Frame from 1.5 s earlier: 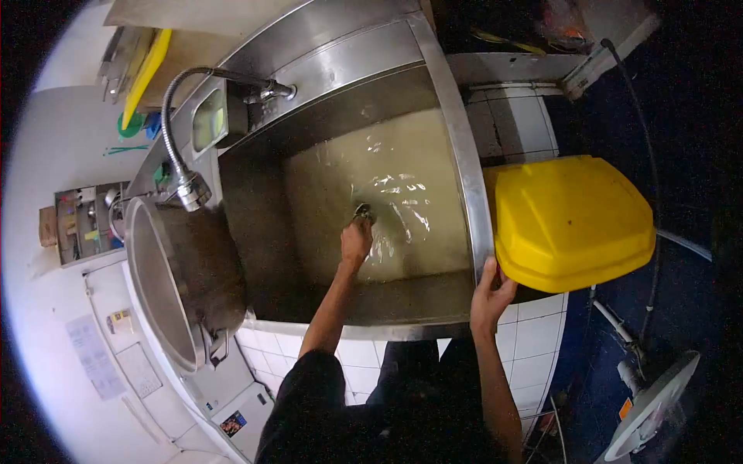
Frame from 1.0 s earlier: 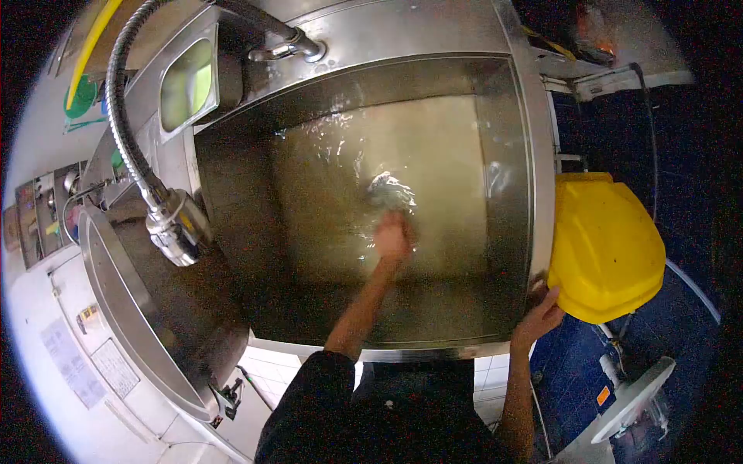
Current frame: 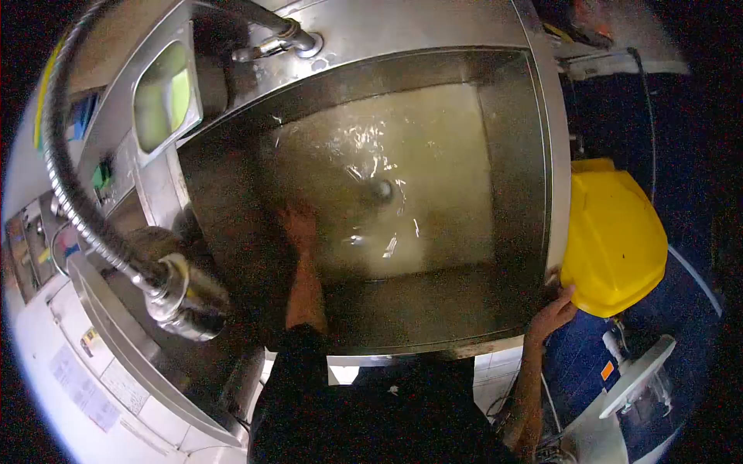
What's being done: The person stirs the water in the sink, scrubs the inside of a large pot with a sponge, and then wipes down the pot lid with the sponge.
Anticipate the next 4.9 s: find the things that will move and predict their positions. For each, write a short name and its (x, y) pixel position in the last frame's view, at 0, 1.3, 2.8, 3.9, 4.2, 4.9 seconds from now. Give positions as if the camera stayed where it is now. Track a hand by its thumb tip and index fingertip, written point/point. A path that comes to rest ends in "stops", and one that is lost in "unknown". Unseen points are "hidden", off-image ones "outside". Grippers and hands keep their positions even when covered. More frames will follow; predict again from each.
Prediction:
left hand: (307, 206)/(293, 198) (498, 257)/(489, 234) (392, 263)/(383, 251) (310, 211)/(292, 199) (397, 259)/(381, 244) (361, 145)/(349, 118)
right hand: (573, 287)/(565, 279) (559, 302)/(560, 282) (567, 296)/(562, 283) (573, 291)/(558, 280) stops

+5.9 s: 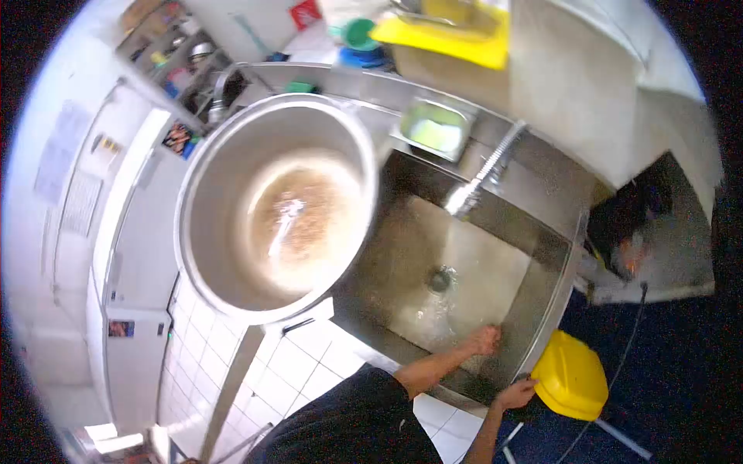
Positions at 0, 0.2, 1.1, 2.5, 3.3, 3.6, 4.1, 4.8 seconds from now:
large metal pot: (279, 209) (279, 209) (279, 209) (227, 158) (251, 177) (257, 180) stops
yellow-green sponge: (432, 133) (432, 133) (432, 133) (432, 133) (432, 133) (432, 133) (432, 133) (449, 134)
left hand: (491, 346)/(495, 337) (465, 339)/(475, 317) (190, 245)/(195, 241) (233, 145)/(235, 155) (231, 147)/(229, 154) (238, 150)/(234, 156) (289, 152)/(294, 156) (437, 149)/(454, 140)
right hand: (537, 378)/(529, 381) (526, 388)/(518, 391) (291, 353)/(313, 334) (189, 129)/(190, 141) (273, 199)/(283, 210) (271, 200)/(288, 210) (273, 220)/(280, 220) (341, 318)/(348, 319)

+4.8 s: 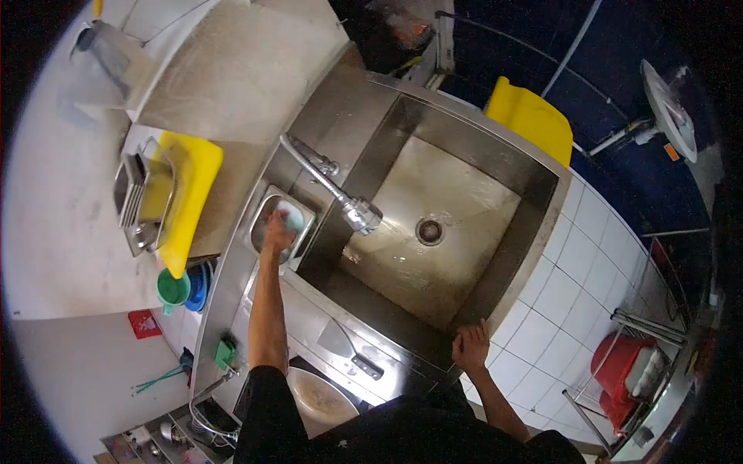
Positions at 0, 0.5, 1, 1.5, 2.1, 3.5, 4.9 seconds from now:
yellow-green sponge: (281, 217) (261, 226) (313, 400) (314, 356) (321, 400) (351, 371) (308, 355)
left hand: (295, 231)/(287, 212) (268, 234)/(255, 226) (312, 399)/(306, 400) (316, 364)/(305, 362) (321, 401)/(319, 401) (354, 373)/(351, 367) (314, 358)/(304, 353)
right hand: (461, 339)/(463, 332) (458, 337)/(460, 336) (465, 329)/(471, 323) (490, 312)/(498, 301) (499, 304)/(502, 292) (480, 312)/(487, 299) (482, 313)/(490, 304)

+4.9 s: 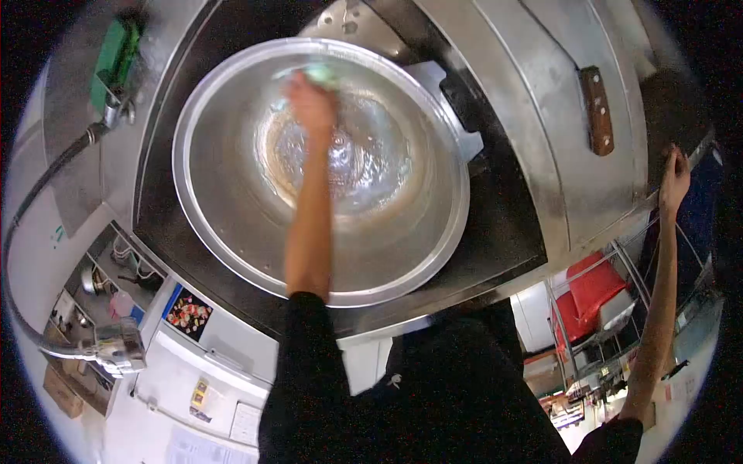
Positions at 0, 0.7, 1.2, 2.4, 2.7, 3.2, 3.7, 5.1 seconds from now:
yellow-green sponge: (316, 77) (417, 267) (410, 277) (430, 166) (226, 205) (405, 225) (263, 75) (310, 210)
left hand: (323, 89)/(304, 74) (410, 275)/(408, 263) (407, 287)/(411, 276) (432, 181)/(428, 172) (225, 215)/(229, 198) (402, 232)/(396, 221) (274, 75)/(266, 76) (308, 220)/(300, 209)

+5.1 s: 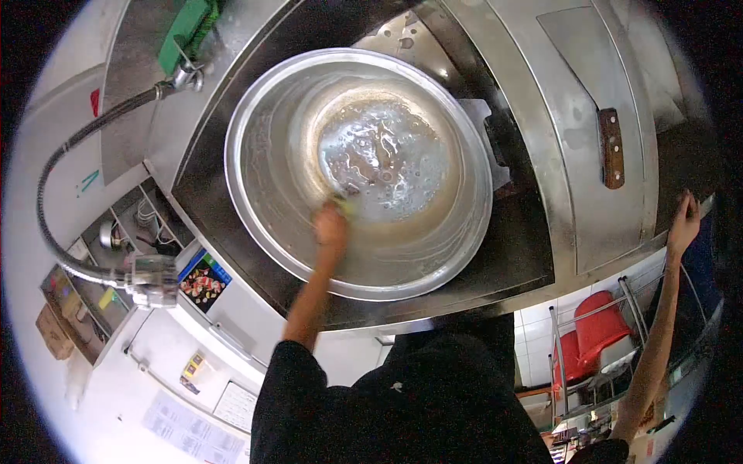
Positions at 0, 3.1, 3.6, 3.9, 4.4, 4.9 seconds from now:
yellow-green sponge: (342, 205) hidden hidden hidden hidden (328, 179)
left hand: (339, 215)/(334, 203) (707, 286)/(709, 280) unknown

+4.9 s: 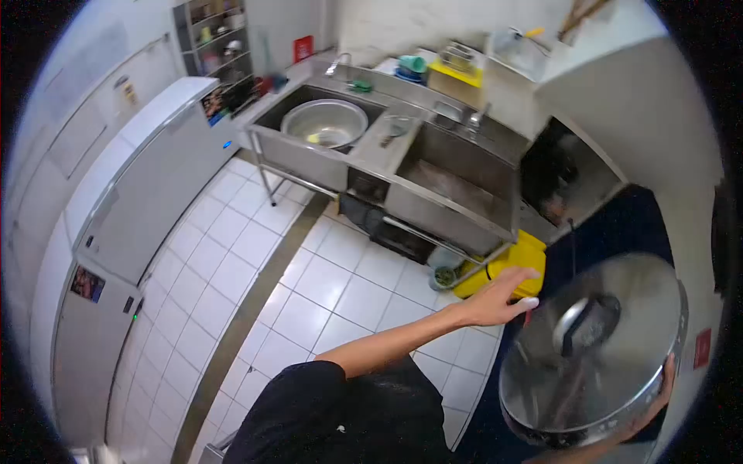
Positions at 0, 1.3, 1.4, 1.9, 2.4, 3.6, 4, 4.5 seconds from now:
yellow-green sponge: (313, 138) (313, 138) (313, 138) (316, 140) (328, 112) (379, 64) (394, 60) (395, 61)
round steel pot lid: (592, 348) (352, 78) (357, 75) (387, 117) (378, 112) (393, 73) (392, 68) (371, 69)
left hand: (532, 305)/(535, 276) (366, 97)/(367, 101) (365, 94)/(368, 96) (318, 138)/(317, 132) (332, 106)/(331, 109) (384, 63)/(382, 60) (393, 57)/(394, 55) (392, 59)/(393, 55)
right hand: (669, 340)/(662, 325) (373, 93)/(366, 99) (379, 87)/(372, 91) (394, 95)/(387, 100) (383, 107)/(383, 115) (379, 87)/(382, 98) (373, 85)/(380, 95) (362, 89)/(369, 97)

